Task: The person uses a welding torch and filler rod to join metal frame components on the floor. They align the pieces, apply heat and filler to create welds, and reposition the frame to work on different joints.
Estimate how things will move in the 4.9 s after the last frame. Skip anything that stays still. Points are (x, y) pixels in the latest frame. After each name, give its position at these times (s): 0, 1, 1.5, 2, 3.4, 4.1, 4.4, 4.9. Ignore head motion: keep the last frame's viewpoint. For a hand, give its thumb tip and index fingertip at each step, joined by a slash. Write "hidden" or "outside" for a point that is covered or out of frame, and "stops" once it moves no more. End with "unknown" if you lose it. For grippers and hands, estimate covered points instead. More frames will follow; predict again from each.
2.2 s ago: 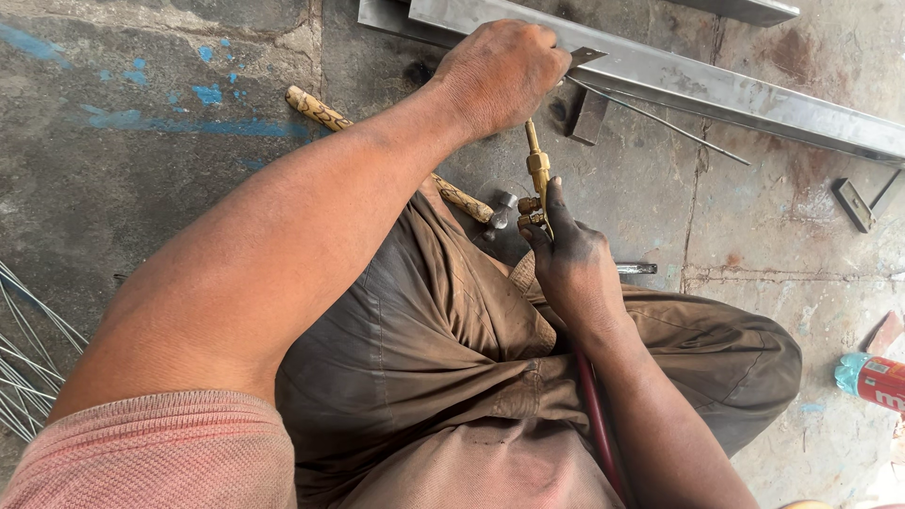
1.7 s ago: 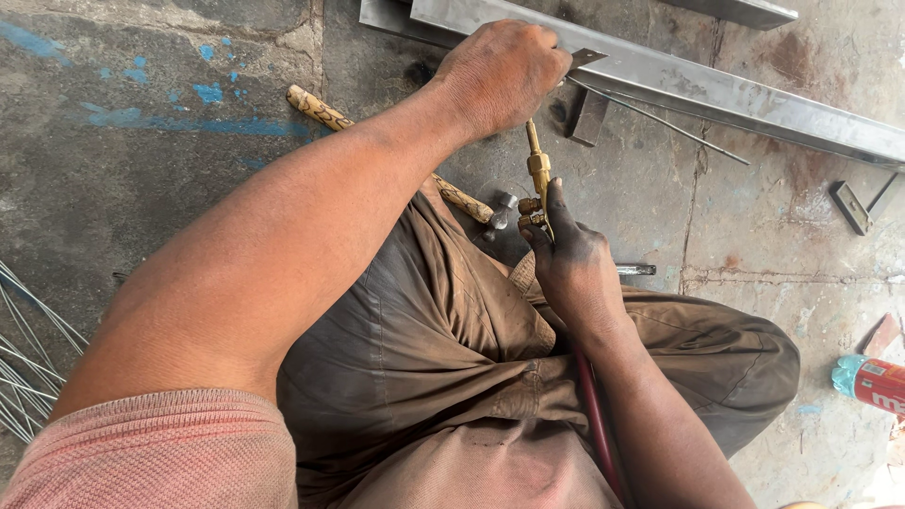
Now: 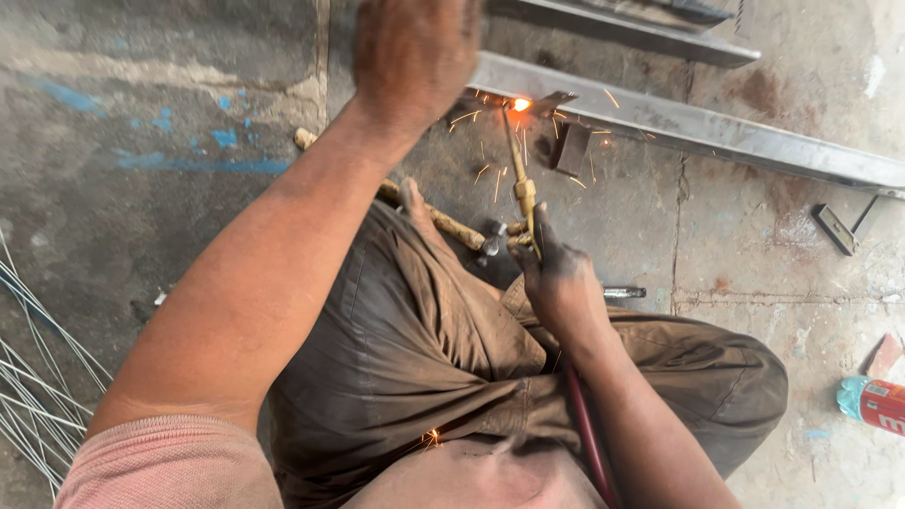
brass gas welding torch: (527, 212) (784, 215) (750, 199) (673, 144) (646, 140) (642, 134) stops
thin filler rod: hidden (295, 12) (391, 9) (393, 41) (641, 190) (641, 181) stops
long steel frame channel with welded tabs: (728, 139) (792, 118) (769, 110) (743, 128) (690, 128) stops
left hand: outside (408, 72)/(411, 10) (395, 60)/(371, 39) (371, 26)/(388, 32) (617, 182)/(634, 128) (619, 183)/(638, 120) (619, 185)/(636, 121) (630, 185)/(633, 120)
right hand: (517, 252)/(538, 205) (741, 270)/(747, 224) (712, 254)/(709, 220) (649, 191)/(670, 136) (634, 174)/(643, 134) (628, 170)/(636, 134) stops

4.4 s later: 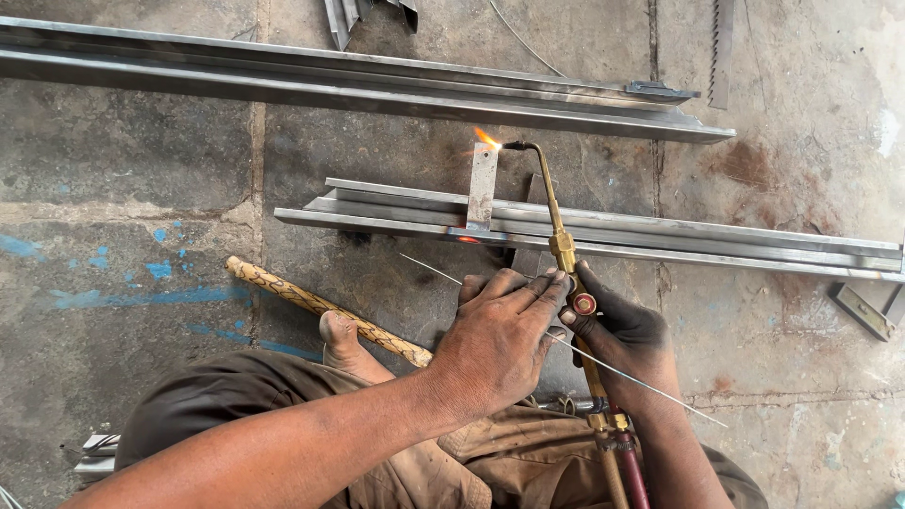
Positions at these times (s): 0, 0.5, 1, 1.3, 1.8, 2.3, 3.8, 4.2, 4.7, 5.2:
brass gas welding torch: (571, 280) (566, 278) (555, 280) (554, 279) (554, 281) (556, 284) (581, 354) stops
thin filler rod: (564, 341) (562, 341) (552, 340) (551, 340) (551, 340) (553, 342) (363, 169) (358, 153) (355, 146) (358, 146)
left hand: (546, 342)/(557, 278) (552, 347)/(551, 279) (547, 344)/(541, 282) (548, 343)/(541, 280) (549, 343)/(540, 284) (555, 340)/(546, 286) (446, 211)/(436, 209) (441, 212)/(433, 215) stops
right hand: (564, 316)/(578, 271) (562, 316)/(575, 267) (562, 315)/(567, 273) (562, 315)/(567, 272) (560, 314)/(566, 272) (561, 316)/(569, 272) (598, 407)/(596, 365) (595, 407)/(596, 360) (590, 407)/(594, 352) (586, 407)/(589, 352)

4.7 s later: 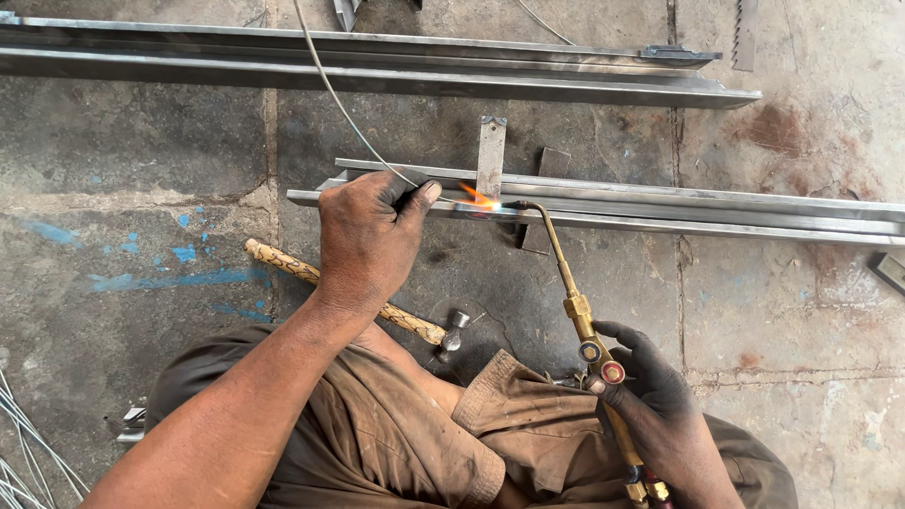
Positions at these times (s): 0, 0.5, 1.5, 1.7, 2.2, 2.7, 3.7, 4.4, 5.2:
thin filler rod: (348, 123) (351, 123) (355, 123) (356, 123) (357, 131) (364, 136) (365, 143) (371, 146) (380, 157)

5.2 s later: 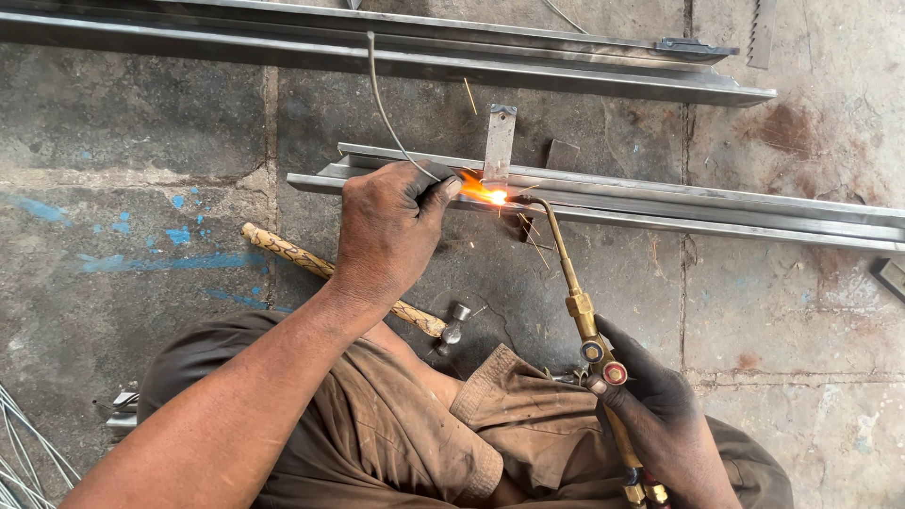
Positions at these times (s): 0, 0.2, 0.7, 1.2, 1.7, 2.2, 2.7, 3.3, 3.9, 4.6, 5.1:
thin filler rod: (393, 134) (394, 134) (390, 134) (394, 138) (394, 142) (393, 140) (394, 142) (394, 141) (396, 145) (395, 150) (400, 152)
right hand: (595, 381)/(603, 324) (594, 381)/(602, 325) (590, 378)/(598, 322) (587, 380)/(597, 323) (592, 380)/(596, 336) (591, 379)/(590, 339) (588, 380)/(589, 341) (587, 382)/(586, 340) (586, 379)/(587, 337) (581, 384)/(591, 324) (575, 383)/(584, 321)

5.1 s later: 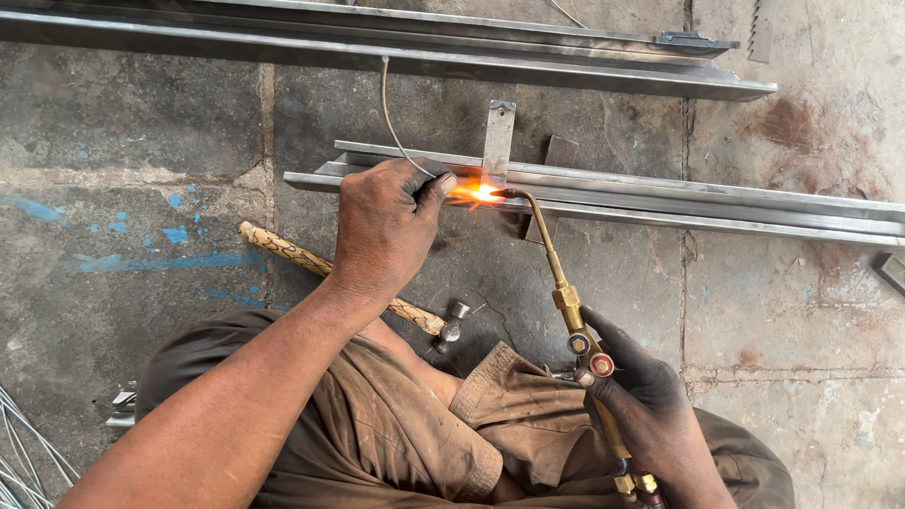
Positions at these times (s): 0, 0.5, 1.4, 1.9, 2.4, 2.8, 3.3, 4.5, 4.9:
brass gas welding torch: (574, 320) (577, 323) (573, 318) (574, 322) (605, 302) (593, 251) (575, 239) (572, 313) (572, 313)
thin filler rod: (399, 146) (400, 147) (400, 155) (404, 158) (373, 116) (467, 223) (567, 338) outside outside
long steel frame channel with welded tabs: (670, 204) (670, 204) (670, 204) (670, 204) (670, 204) (670, 204) (670, 204) (720, 225) (776, 215)
left hand: (452, 184)/(442, 184) (453, 184)/(443, 184) (451, 184)/(437, 185) (456, 186)/(443, 181) (439, 157)/(421, 146) (567, 319)/(607, 282) (574, 350)/(594, 320) (380, 92)/(312, 7) (339, 79)/(267, 17)
right hand: (577, 376)/(586, 314) (581, 377)/(591, 317) (580, 375)/(587, 315) (580, 379)/(588, 318) (613, 367)/(624, 309) (600, 321)/(615, 280) (578, 267)/(586, 248) (430, 446)/(448, 398) (166, 501)/(156, 482)

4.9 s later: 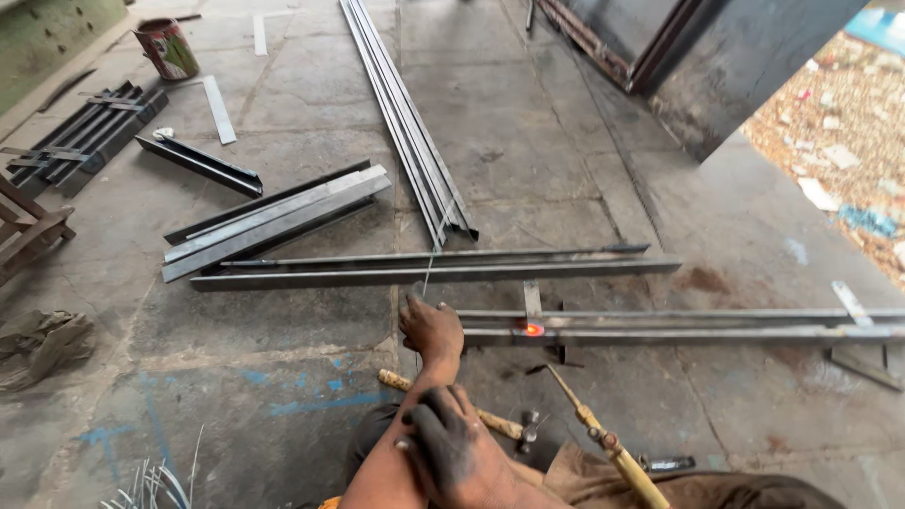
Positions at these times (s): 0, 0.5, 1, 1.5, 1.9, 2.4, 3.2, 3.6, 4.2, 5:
thin filler rod: (431, 259) (450, 244) (464, 234) (441, 300) (408, 310) (372, 321) hidden hidden hidden (477, 298)
long steel frame channel with welded tabs: (672, 327) (690, 304) (695, 298) (727, 324) (695, 338) (669, 312) (510, 335) (360, 327) (296, 157) hidden
left hand: (442, 303)/(412, 287) (454, 293)/(431, 274) (454, 290)/(429, 265) (448, 316)/(429, 304) (420, 392)/(412, 352) (429, 343)/(427, 330) (260, 432)/(251, 421) outside (266, 273)/(263, 273) (459, 285)/(459, 286)
right hand: (401, 444)/(405, 418) (425, 419)/(436, 389) (433, 469)/(437, 425) (609, 320)/(620, 333) (704, 311)/(697, 330) (682, 307)/(682, 318) (556, 328)/(551, 336) (375, 330)/(383, 325) (567, 376)/(568, 364) (606, 390)/(619, 384)

